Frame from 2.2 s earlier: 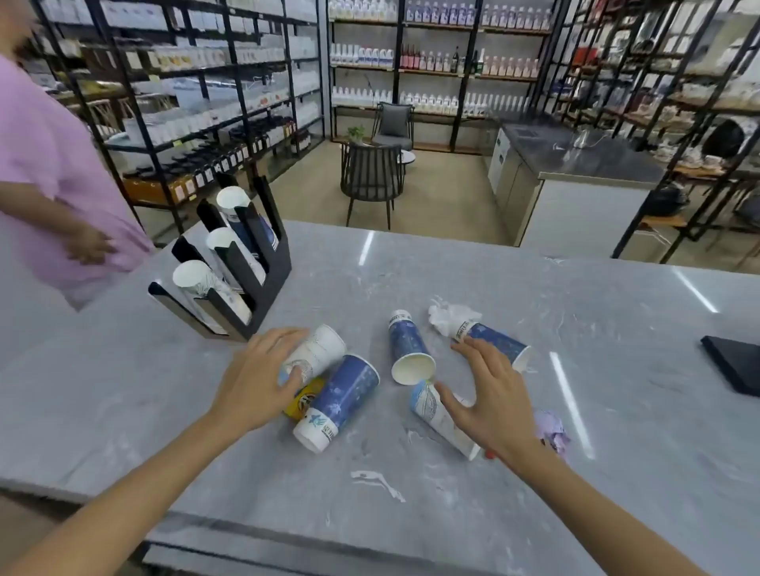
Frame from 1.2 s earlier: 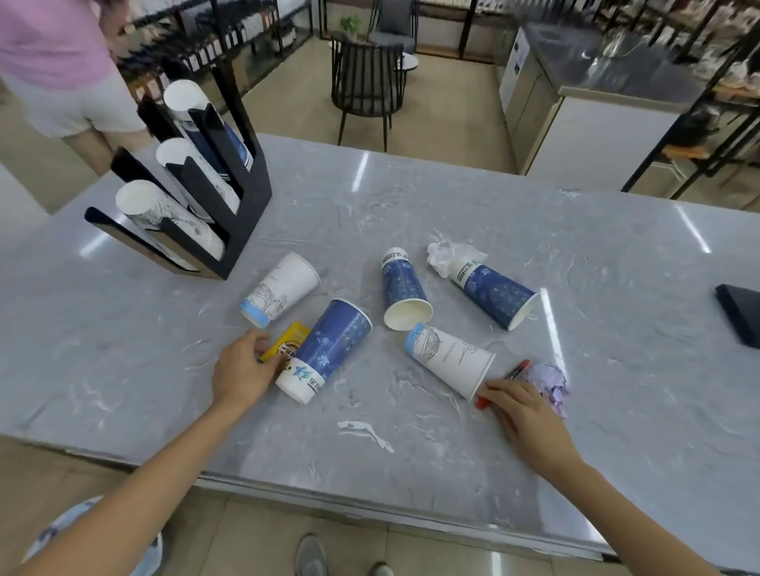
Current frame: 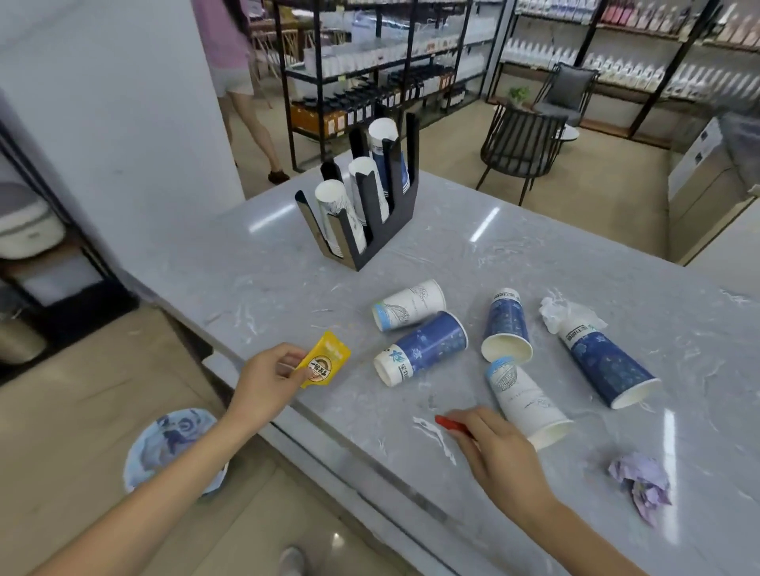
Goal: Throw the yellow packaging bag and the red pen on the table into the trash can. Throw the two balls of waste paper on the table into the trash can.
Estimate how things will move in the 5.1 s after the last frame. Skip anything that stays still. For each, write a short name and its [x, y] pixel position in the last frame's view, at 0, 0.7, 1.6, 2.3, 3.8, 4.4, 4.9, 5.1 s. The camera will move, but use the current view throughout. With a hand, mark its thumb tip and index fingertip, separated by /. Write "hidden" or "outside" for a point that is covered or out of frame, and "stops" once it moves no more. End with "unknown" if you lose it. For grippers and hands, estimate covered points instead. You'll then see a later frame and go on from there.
yellow packaging bag: [324, 360] [143, 395] [82, 461] [156, 462] [99, 430] hidden hidden hidden
red pen: [451, 424] [194, 383] [127, 425] [178, 450] [106, 425] hidden hidden hidden
left hand: [310, 370]/[309, 363] [130, 416]/[132, 404] [81, 484]/[82, 477] [154, 474]/[153, 471] [106, 467]/[103, 446] [121, 447]/[136, 413] [270, 391]/[288, 361] [348, 380]/[369, 354]
right hand: [454, 436]/[449, 423] [222, 396]/[215, 387] [146, 435]/[143, 435] [182, 452]/[180, 453] [136, 438]/[142, 418] [179, 452]/[194, 419] [326, 423]/[347, 393] [401, 419]/[421, 395]

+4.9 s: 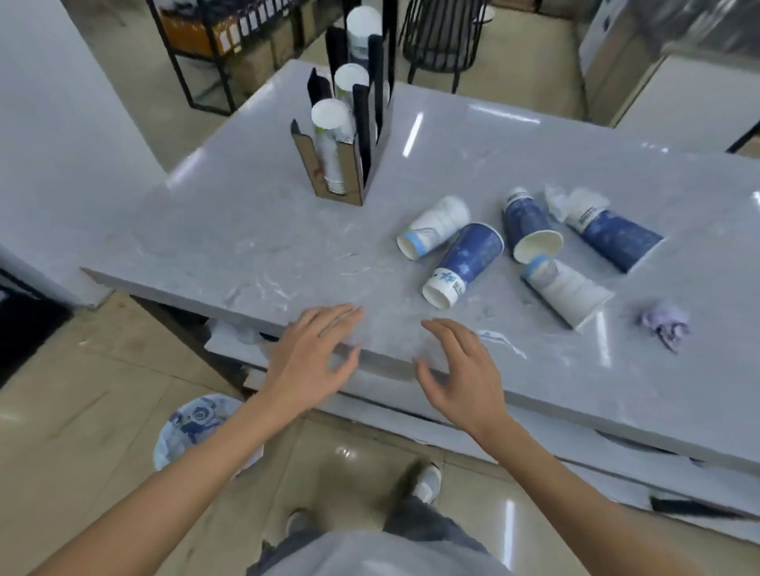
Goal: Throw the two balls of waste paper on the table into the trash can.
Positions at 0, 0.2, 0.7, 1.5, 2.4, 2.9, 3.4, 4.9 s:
white crumpled paper ball: [570, 203] [570, 203] [570, 203] [574, 205] [556, 176] [556, 175] [461, 208] [145, 466]
purple crumpled paper ball: [666, 323] [666, 323] [661, 316] [654, 306] [643, 291] [643, 276] [544, 260] [207, 424]
left hand: [354, 348]/[358, 313] [431, 314]/[439, 283] [568, 217]/[586, 194] [556, 220]/[594, 195] [558, 186]/[570, 171] [562, 187]/[573, 158] [470, 221]/[476, 195] [144, 469]/[135, 463]
right hand: [420, 360]/[428, 327] [489, 334]/[500, 307] [642, 313]/[657, 289] [638, 311]/[651, 289] [637, 291]/[643, 267] [634, 270]/[643, 246] [539, 257]/[542, 231] [179, 437]/[166, 421]

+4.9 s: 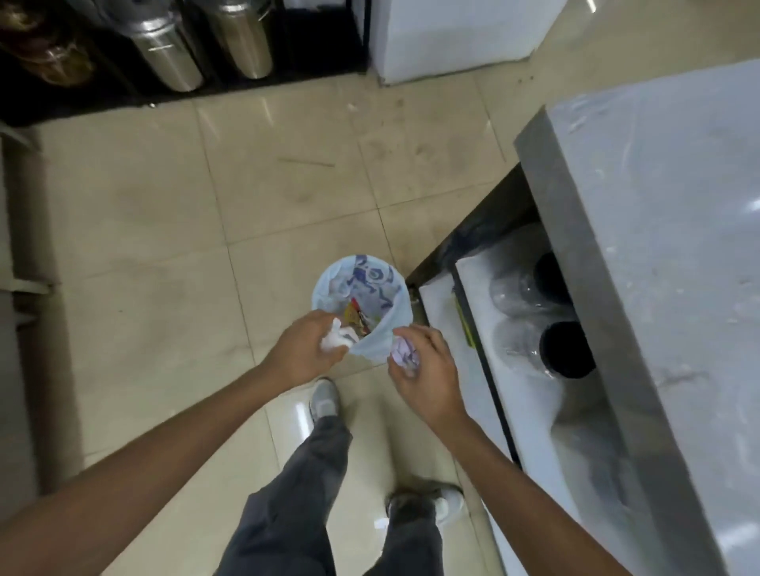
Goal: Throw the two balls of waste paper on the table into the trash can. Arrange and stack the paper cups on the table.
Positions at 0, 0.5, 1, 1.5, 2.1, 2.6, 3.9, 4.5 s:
white crumpled paper ball: [340, 336] [342, 320] [348, 316] [361, 312] [361, 312] hidden hidden hidden
purple crumpled paper ball: [405, 353] [375, 324] [364, 313] [372, 312] [372, 312] hidden hidden hidden
left hand: [343, 351]/[339, 330] [342, 322]/[345, 306] [347, 322]/[350, 301] [351, 331]/[360, 307] [397, 384]/[418, 352] [481, 515]/[511, 459] outside outside
right hand: [392, 364]/[395, 334] [362, 320]/[367, 308] [358, 315]/[369, 298] [374, 329]/[389, 310] [422, 393]/[447, 366] [514, 529]/[547, 484] outside outside

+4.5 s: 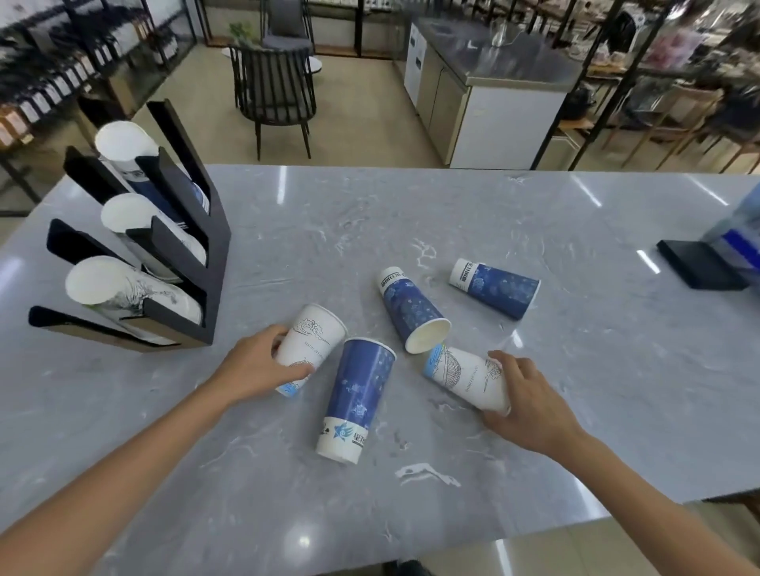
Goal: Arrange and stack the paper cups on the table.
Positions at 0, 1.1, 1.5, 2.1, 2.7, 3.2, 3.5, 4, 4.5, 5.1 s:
white paper cup with light blue base: [309, 344] [343, 328] [344, 340] [203, 390] [142, 432] [141, 437] [153, 417] stops
white paper cup with light blue base: [468, 378] [422, 322] [401, 335] [254, 362] [136, 399] [132, 408] stops
blue paper cup: [356, 398] [356, 398] [356, 398] [356, 398] [356, 398] [356, 398] [356, 398] [356, 398] [353, 392] [342, 364]
left hand: [310, 372]/[293, 337] [324, 358]/[341, 289] [326, 362]/[343, 294] [217, 423]/[202, 341] [169, 454]/[140, 407] [161, 473]/[119, 395] [74, 450]/[29, 345] [279, 364]/[276, 296] [370, 404]/[327, 374] [355, 396]/[321, 357]
right hand: [479, 416]/[491, 357] [429, 366]/[418, 289] [387, 386]/[371, 294] [247, 411]/[194, 344] [128, 439]/[67, 416] [134, 456]/[74, 422] [176, 420]/[126, 371] [348, 321]/[329, 270] [397, 335]/[408, 286] [439, 343]/[427, 285]

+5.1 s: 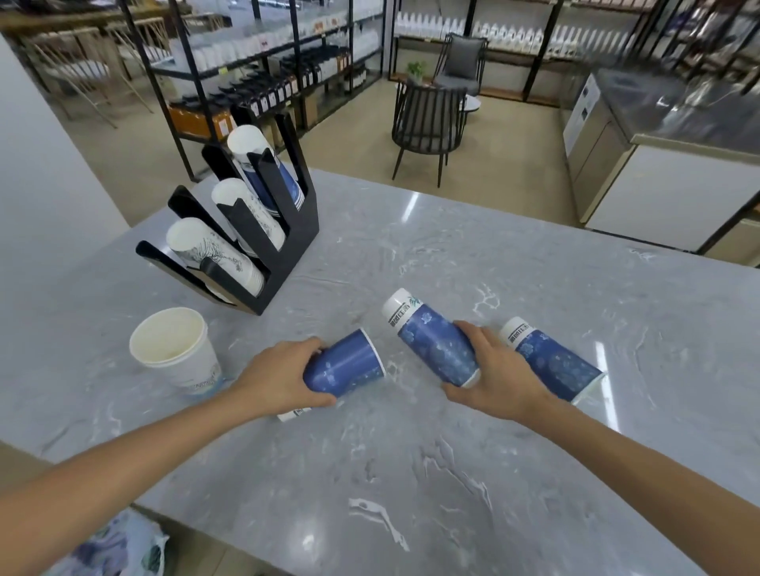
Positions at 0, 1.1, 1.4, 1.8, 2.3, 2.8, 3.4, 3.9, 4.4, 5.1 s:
blue paper cup: [338, 371] [412, 363] [435, 361] [442, 338] [438, 333] [419, 325] [432, 346] [356, 346] [341, 378] [333, 388]
blue paper cup: [431, 338] [466, 373] [483, 374] [489, 347] [482, 343] [463, 334] [479, 355] [384, 333] [345, 351] [331, 365]
blue paper cup: [553, 360] [553, 360] [553, 360] [553, 360] [540, 363] [527, 359] [489, 358] [403, 327] [347, 334] [329, 347]
left hand: [336, 404]/[327, 357] [399, 381]/[418, 326] [420, 377]/[440, 325] [433, 353]/[452, 310] [431, 351]/[448, 309] [406, 343]/[428, 297] [411, 364]/[433, 311] [361, 384]/[360, 312] [345, 410]/[328, 353] [311, 414]/[306, 358]
right hand: [443, 390]/[455, 328] [447, 413]/[453, 314] [464, 415]/[471, 321] [550, 382]/[576, 315] [548, 407]/[578, 358] [560, 406]/[562, 340] [476, 402]/[486, 316] [390, 369]/[369, 317] [333, 368]/[303, 342] [319, 385]/[290, 349]

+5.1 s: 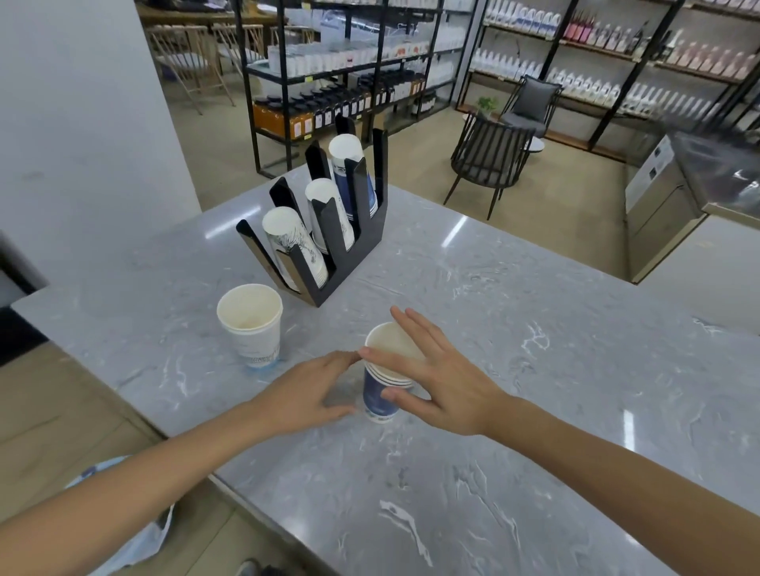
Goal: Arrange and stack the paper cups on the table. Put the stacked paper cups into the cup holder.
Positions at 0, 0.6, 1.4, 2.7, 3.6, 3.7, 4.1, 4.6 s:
white paper cup with light blue base: [253, 329] [253, 329] [261, 319] [309, 133] [315, 193] stops
white paper cup with light blue base: [249, 309] [249, 309] [264, 305] [297, 144] [313, 202] [315, 203] hidden hidden
left hand: [364, 409]/[366, 355] [240, 333]/[249, 307] [223, 312]/[239, 312] [282, 157]/[305, 122] [302, 184]/[318, 169] [302, 184]/[319, 171] [302, 176]/[323, 137] [346, 309]/[386, 301]
right hand: [385, 383]/[365, 342] [265, 341]/[291, 271] [242, 354]/[279, 320] [299, 129]/[319, 80] [300, 200]/[324, 175] [301, 202]/[323, 177] [327, 175]/[343, 159] [461, 346]/[457, 323]

